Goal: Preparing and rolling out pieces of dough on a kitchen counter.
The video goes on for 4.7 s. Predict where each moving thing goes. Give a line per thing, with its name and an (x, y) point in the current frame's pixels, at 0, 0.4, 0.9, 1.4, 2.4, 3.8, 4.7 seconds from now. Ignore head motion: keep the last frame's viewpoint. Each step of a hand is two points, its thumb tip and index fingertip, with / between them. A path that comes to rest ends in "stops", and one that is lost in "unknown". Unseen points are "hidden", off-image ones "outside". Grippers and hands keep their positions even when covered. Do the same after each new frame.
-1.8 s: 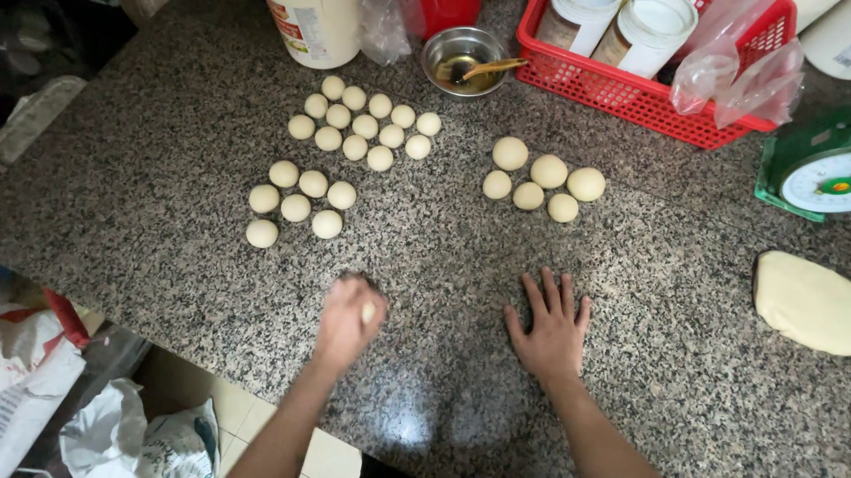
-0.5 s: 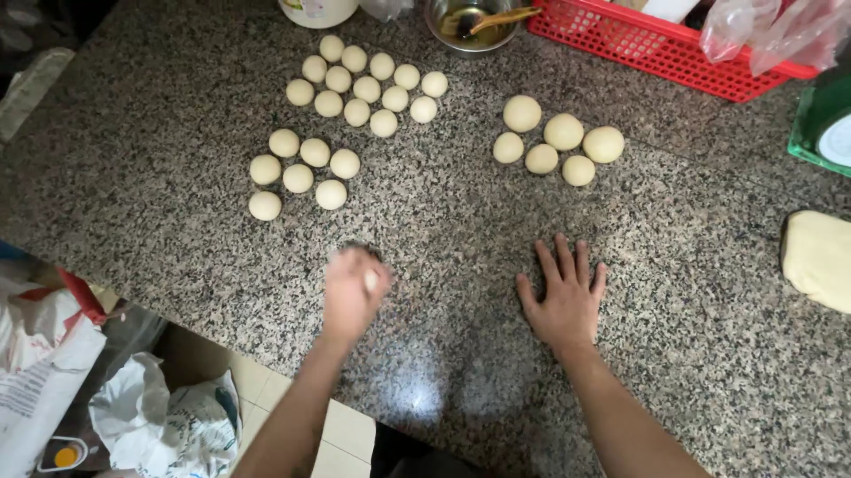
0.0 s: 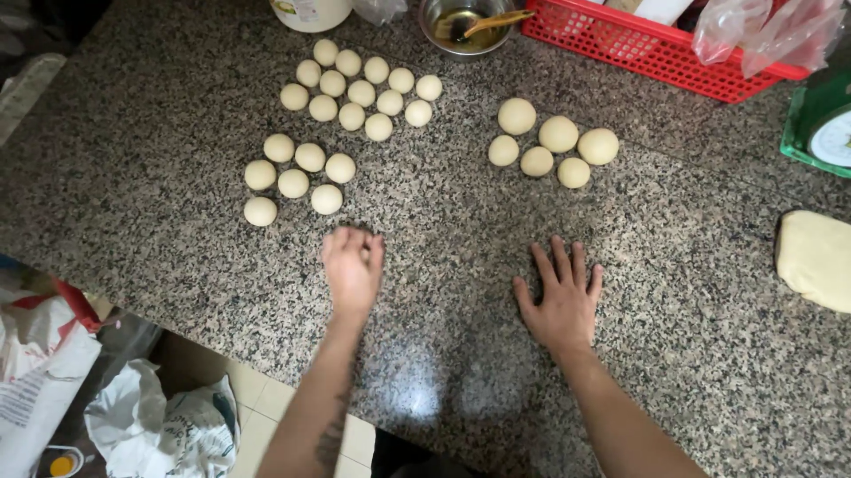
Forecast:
small dough ball: (359, 255) (360, 261) (361, 246) (392, 266) (381, 296) (344, 259) (303, 229)
left hand: (379, 241)/(374, 252) (376, 242)/(372, 254) (381, 231)/(373, 243) (411, 251)/(405, 265) (410, 279)/(398, 284) (345, 264)/(335, 234) (440, 277)/(434, 233)
right hand: (516, 280)/(534, 245) (518, 277)/(534, 246) (517, 278)/(534, 245) (520, 280)/(537, 247) (517, 283)/(534, 249) (523, 282)/(541, 251) (541, 286)/(561, 259)

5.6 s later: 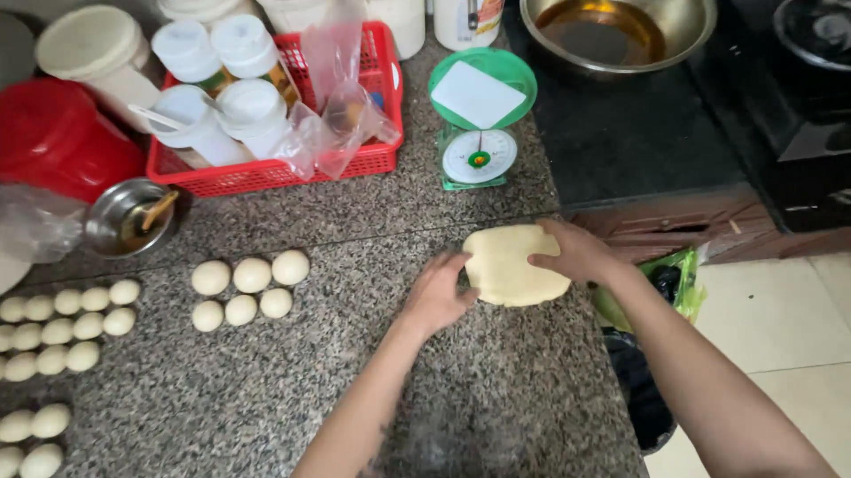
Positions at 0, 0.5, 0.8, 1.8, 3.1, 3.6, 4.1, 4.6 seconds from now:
large flat slab of dough: (516, 264) (515, 273) (519, 277) (553, 343) (310, 447) (303, 445) (306, 448) (292, 443)
left hand: (477, 293)/(470, 256) (506, 254)/(486, 230) (511, 269)/(504, 255) (517, 368)/(532, 355) (303, 422)/(302, 388) (292, 415)/(302, 385) (281, 466)/(290, 415) outside/(312, 468)
right hand: (528, 257)/(540, 225) (504, 259)/(507, 224) (520, 267)/(516, 246) (581, 353)/(548, 340) outside/(302, 437) outside/(289, 418) (281, 475)/(281, 425) (330, 442)/(327, 410)

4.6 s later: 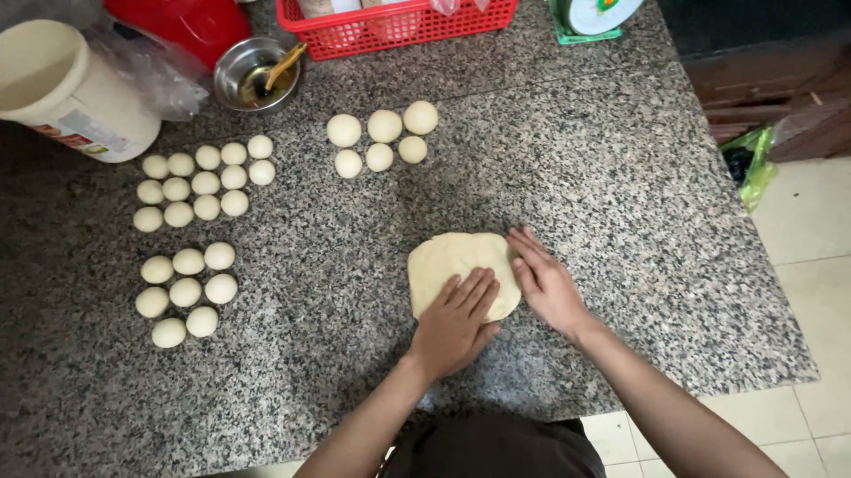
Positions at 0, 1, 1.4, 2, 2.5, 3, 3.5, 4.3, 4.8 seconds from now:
large flat slab of dough: (461, 276) (472, 281) (471, 271) (464, 284) (466, 294) (465, 295) (464, 303) (465, 347) (465, 347)
left hand: (499, 329)/(499, 283) (423, 210)/(450, 204) (411, 248)/(420, 226) (478, 265)/(474, 231) (492, 351)/(483, 297) (456, 305)/(451, 267) (460, 339)/(450, 297) outside/(378, 454) outside
right hand: (515, 259)/(505, 237) (505, 246)/(498, 226) (524, 228)/(497, 217) (469, 282)/(471, 238) (484, 347)/(476, 307) (481, 300)/(478, 257) (487, 337)/(483, 292) (516, 432)/(528, 386) outside/(310, 445)

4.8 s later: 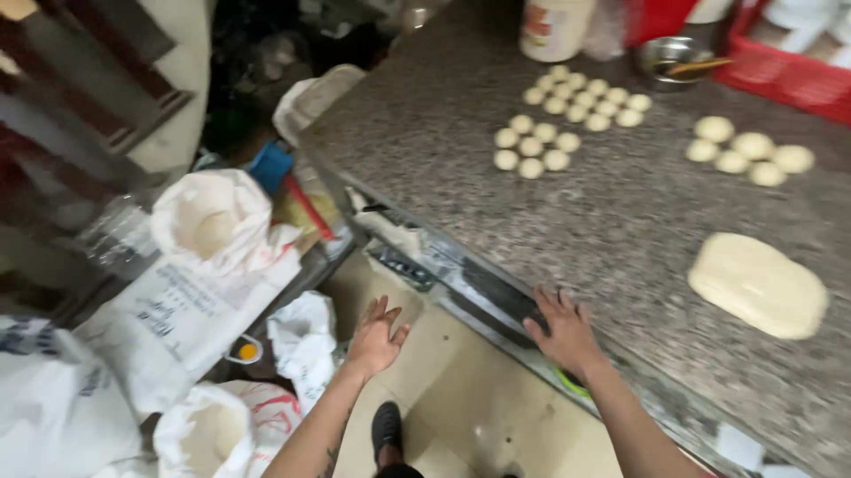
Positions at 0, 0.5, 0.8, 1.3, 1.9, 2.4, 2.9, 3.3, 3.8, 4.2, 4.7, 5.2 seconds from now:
off-white plastic utensil basket: (391, 236) (391, 236) (391, 236) (375, 234) (363, 247) stops
thin black knife: hidden hidden (354, 205) (354, 205) (354, 205) (353, 236) (340, 207) (330, 204) stops
white spiked dough docker: hidden hidden hidden hidden (360, 222) (360, 222) (360, 222) (362, 218) (389, 235) (398, 240) hidden hidden
thick grey rolling pin: hidden hidden hidden hidden hidden (391, 236) (391, 236) (391, 236) (391, 236) (391, 236) (389, 246) (328, 247)
thin grey rolling pin: hidden hidden hidden hidden hidden (364, 217) (364, 217) (364, 217) hidden hidden hidden (322, 245)
left hand: (404, 329)/(397, 312) (323, 300)/(328, 295) (364, 260)/(367, 254) (372, 227)/(370, 239) (340, 271)/(331, 285) (334, 271)/(337, 257) (354, 242)/(345, 218) (384, 251)/(357, 228) (388, 253)/(382, 237) (390, 256)/(387, 248) (386, 271)/(379, 269) (313, 306)/(316, 291)
right hand: (528, 325)/(536, 290) (401, 231)/(428, 201) (387, 224)/(413, 193) (377, 229)/(405, 191) (379, 233)/(405, 192) (375, 226)/(402, 187) (376, 224)/(404, 186) (378, 229)/(404, 187) (373, 229)/(404, 188) (372, 227)/(404, 187) (380, 233)/(410, 194) (361, 224)/(392, 189)

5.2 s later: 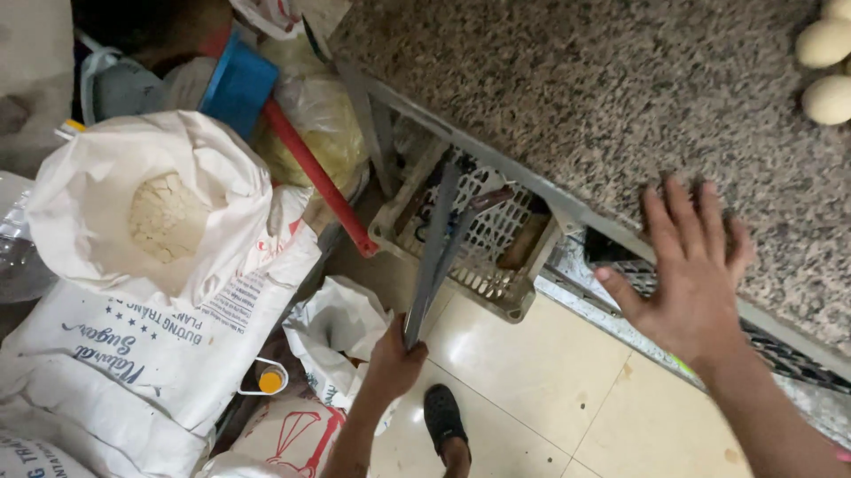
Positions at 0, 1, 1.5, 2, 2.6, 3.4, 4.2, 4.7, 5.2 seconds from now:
white spiked dough docker: hidden (515, 207) (712, 326) outside outside outside outside stops
thick grey rolling pin: (431, 252) (355, 292) (587, 318) outside outside outside outside outside outside
thin grey rolling pin: (444, 268) (386, 294) (590, 274) outside outside outside outside stops
left hand: (418, 350)/(413, 320) (357, 383)/(352, 353) unknown
right hand: (598, 273)/(648, 186) (530, 254)/(543, 239) (824, 439)/(792, 403) outside outside outside outside outside outside

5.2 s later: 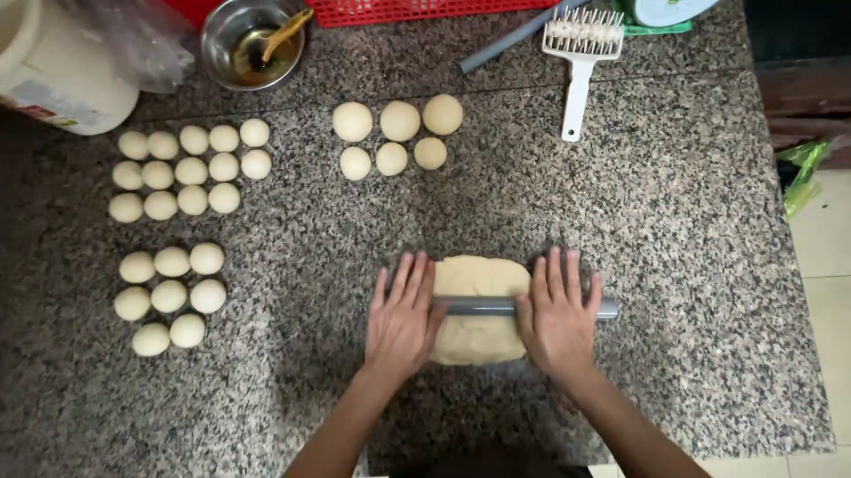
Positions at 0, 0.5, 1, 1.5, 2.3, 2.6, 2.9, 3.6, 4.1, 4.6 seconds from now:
thick grey rolling pin: (495, 307) (492, 283) (487, 249) (493, 296) (490, 381) (494, 380) (484, 273) (487, 304) (483, 343) (486, 394)
left hand: (445, 303)/(432, 261) (437, 263)/(433, 232) (431, 187)/(414, 145) (435, 240)/(419, 204) (426, 381)/(408, 340) (413, 400)/(425, 363) (432, 250)/(416, 211) (429, 311)/(422, 279) (426, 313)/(406, 276) (377, 422)/(407, 386)
right hand: (520, 289)/(538, 256) (520, 250)/(532, 217) (508, 184)/(537, 140) (526, 235)/(545, 191) (529, 378)/(542, 340) (555, 392)/(549, 358) (521, 244)/(536, 210) (517, 309)/(524, 277) (532, 310)/(546, 274) (543, 434)/(544, 396)

